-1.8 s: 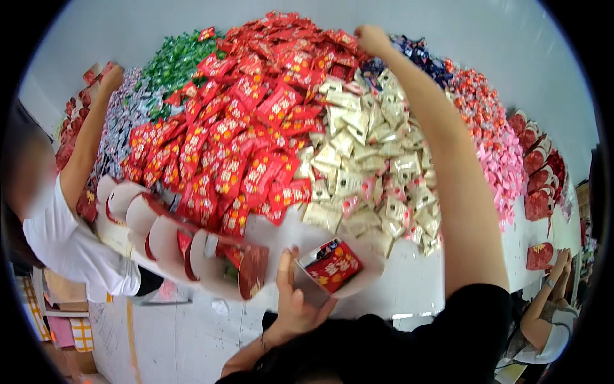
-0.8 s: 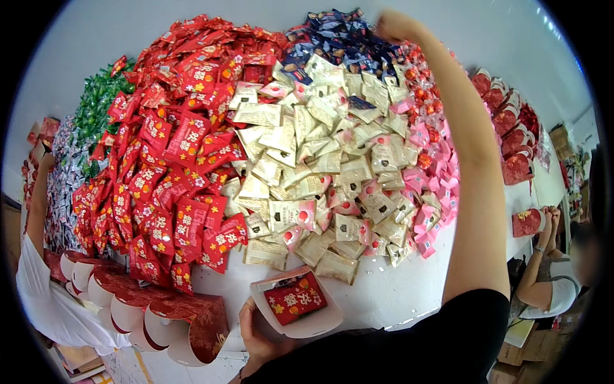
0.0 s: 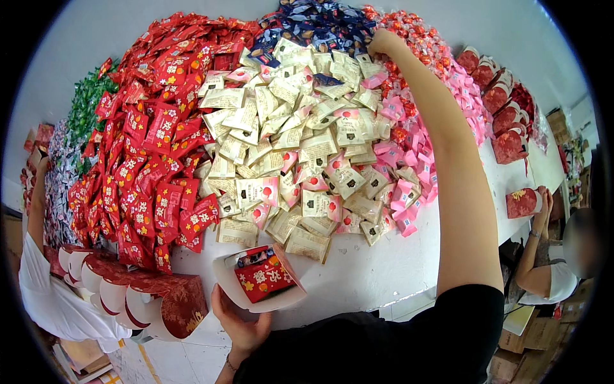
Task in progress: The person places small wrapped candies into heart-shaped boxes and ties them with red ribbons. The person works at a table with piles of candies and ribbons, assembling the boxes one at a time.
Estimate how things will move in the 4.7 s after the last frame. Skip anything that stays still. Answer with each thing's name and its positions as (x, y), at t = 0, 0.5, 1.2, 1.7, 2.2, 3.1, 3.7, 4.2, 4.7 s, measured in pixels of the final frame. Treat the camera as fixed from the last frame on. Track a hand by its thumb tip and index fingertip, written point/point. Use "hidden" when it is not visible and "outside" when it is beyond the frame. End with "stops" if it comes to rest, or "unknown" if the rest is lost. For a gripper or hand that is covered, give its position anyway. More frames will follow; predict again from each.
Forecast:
red heart-shaped box: (259, 278) (253, 272) (360, 299) (378, 293) (374, 285) (484, 238) (516, 207) stops
red heart-shaped box: (178, 305) (178, 305) (178, 305) (178, 305) (178, 305) (176, 306) (316, 313) (274, 308) (267, 313)
handful of wrapped candies: hidden hidden (459, 177) (484, 205) hidden hidden hidden hidden hidden
left hand: (271, 306)/(214, 284) (266, 303)/(198, 277) (347, 322)/(315, 281) (361, 308)/(358, 278) (369, 301)/(368, 268) (189, 316)/(176, 324) (319, 326)/(269, 285) (265, 312)/(239, 274) (258, 313)/(237, 284)
right hand: (372, 56)/(375, 55) (437, 14)/(429, 11) (447, 187)/(457, 175) (472, 203)/(472, 184) (383, 329)/(390, 274) (496, 238)/(505, 229) (384, 51)/(367, 37) (304, 16)/(292, 12) outside

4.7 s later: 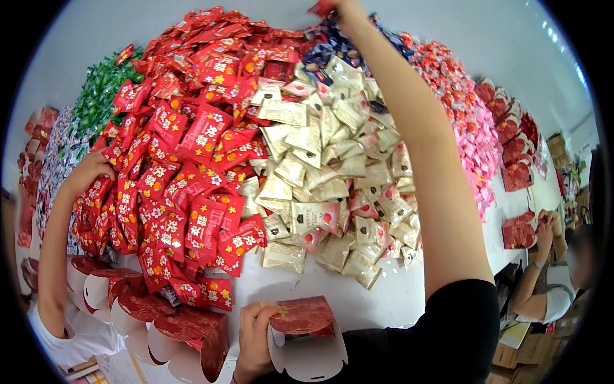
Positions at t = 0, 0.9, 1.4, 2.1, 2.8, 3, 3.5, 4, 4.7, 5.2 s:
red heart-shaped box: (306, 336) (288, 329) (275, 322) (348, 327) (407, 298) (413, 300) (420, 292) stops
handful of wrapped candies: (323, 9) hidden hidden (482, 242) (496, 251) (477, 247) (481, 276) (445, 299) (423, 288) hidden
left hand: (292, 335)/(273, 307) (289, 332)/(268, 299) (275, 321)/(259, 295) (353, 333)/(341, 299) (400, 323)/(395, 282) (408, 322)/(402, 284) (405, 320)/(404, 278) (409, 317)/(409, 277) (413, 316)/(396, 270) (179, 374)/(113, 377)
right hand: (323, 7)/(319, 6) (419, 84)/(411, 75) (401, 83)/(398, 69) (471, 236)/(471, 212) (485, 239)/(488, 225) (468, 240)/(474, 225) (485, 286)/(486, 278) (436, 318)/(436, 301) (445, 332)/(454, 304) (443, 312)/(438, 307)

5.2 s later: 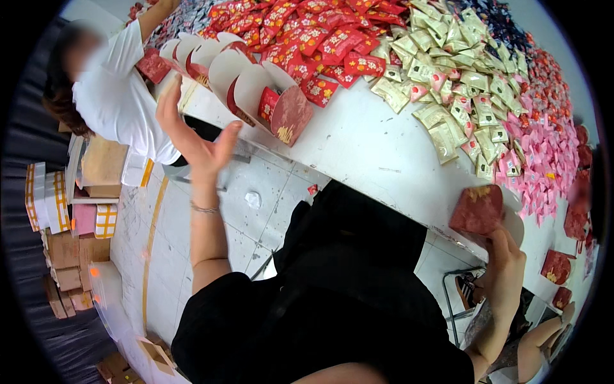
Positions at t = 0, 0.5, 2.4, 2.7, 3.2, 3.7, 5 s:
red heart-shaped box: (483, 211) (550, 268) (555, 276) stops
red heart-shaped box: (278, 108) (284, 110) (408, 201) (393, 197) (392, 195) (402, 181) (465, 197)
red heart-shaped box: (238, 84) (247, 82) (350, 162) (336, 158) (336, 157) (351, 145) (408, 120)
left hand: (247, 116)/(177, 81) (232, 117)/(238, 110) (328, 182)/(313, 159) (326, 179)/(311, 157) (326, 181)/(311, 159) (339, 175)/(323, 151) (447, 222)/(464, 219)
right hand: (492, 250)/(492, 238) (557, 277)/(566, 265) (519, 23)/(518, 18) (535, 57)/(538, 55) (526, 63)/(528, 66) (518, 72)/(519, 67) (549, 219)/(555, 209)

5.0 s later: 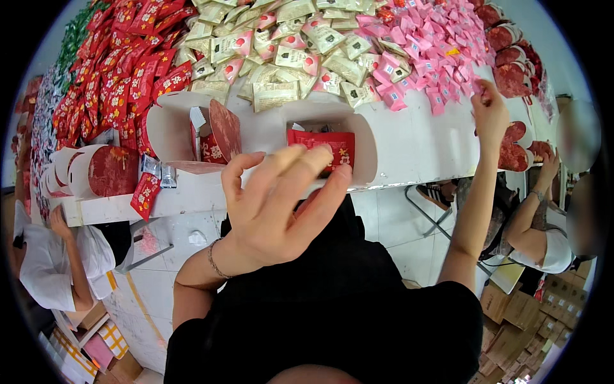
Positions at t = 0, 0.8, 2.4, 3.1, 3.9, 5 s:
red heart-shaped box: (195, 132) (195, 132) (195, 132) (206, 134) (213, 149) (206, 133)
left hand: (317, 191)/(328, 181) (341, 183)/(285, 91) (100, 175)/(60, 151) (224, 198)/(159, 153) (224, 187)/(177, 158) (219, 179)/(167, 149)
right hand: (473, 95)/(475, 81) (325, 208)/(299, 141) (472, 100)/(478, 81) outside outside outside

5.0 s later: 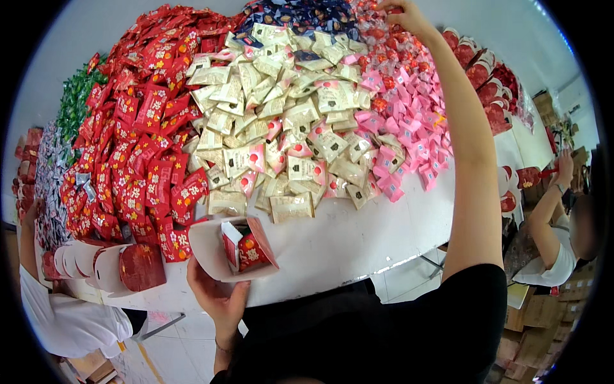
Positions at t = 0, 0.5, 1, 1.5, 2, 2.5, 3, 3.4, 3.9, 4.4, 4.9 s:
red heart-shaped box: (235, 248) (236, 243) (242, 244) (242, 244) (286, 244) (289, 257) (280, 252) (339, 263) (473, 221) (464, 192) (457, 191)
red heart-shaped box: (132, 268) (132, 268) (132, 268) (132, 268) (132, 268) (132, 268) (132, 268) (167, 255) (169, 256) (258, 263) (253, 250)
handful of wrapped candies: hidden hidden (354, 79) (397, 60) (281, 237) hidden hidden hidden hidden hidden hidden
left hand: (247, 279)/(192, 252) (246, 278)/(197, 249) (263, 274)/(193, 243) (275, 276)/(213, 210) (300, 266)/(251, 221) (307, 259)/(258, 232) (205, 296)/(156, 303) (161, 285)/(138, 268) (153, 300)/(140, 301) (240, 295)/(228, 297) (237, 278)/(218, 274)
right hand: (385, 20)/(378, 14) (376, 89)/(356, 69) (337, 75)/(330, 53) (382, 52)/(373, 31) (310, 228)/(262, 222) (264, 268)/(228, 229) (309, 255)/(281, 238) (363, 272)/(361, 265) (450, 226)/(499, 211) (457, 204)/(508, 199) (496, 190)/(502, 183)

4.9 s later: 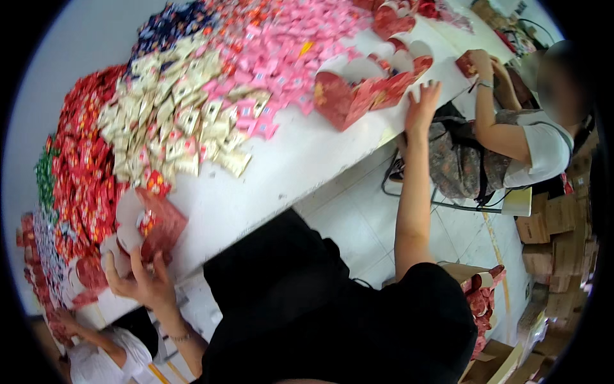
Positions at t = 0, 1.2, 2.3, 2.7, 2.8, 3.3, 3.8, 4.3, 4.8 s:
bunch of red ribbons: outside outside outside hidden hidden hidden (149, 54) (136, 82) (136, 82)
left hand: (153, 250)/(131, 246) (200, 183)/(195, 170) (148, 86)/(127, 74) unknown
right hand: (422, 87)/(435, 80) (445, 26)/(452, 24) outside unknown

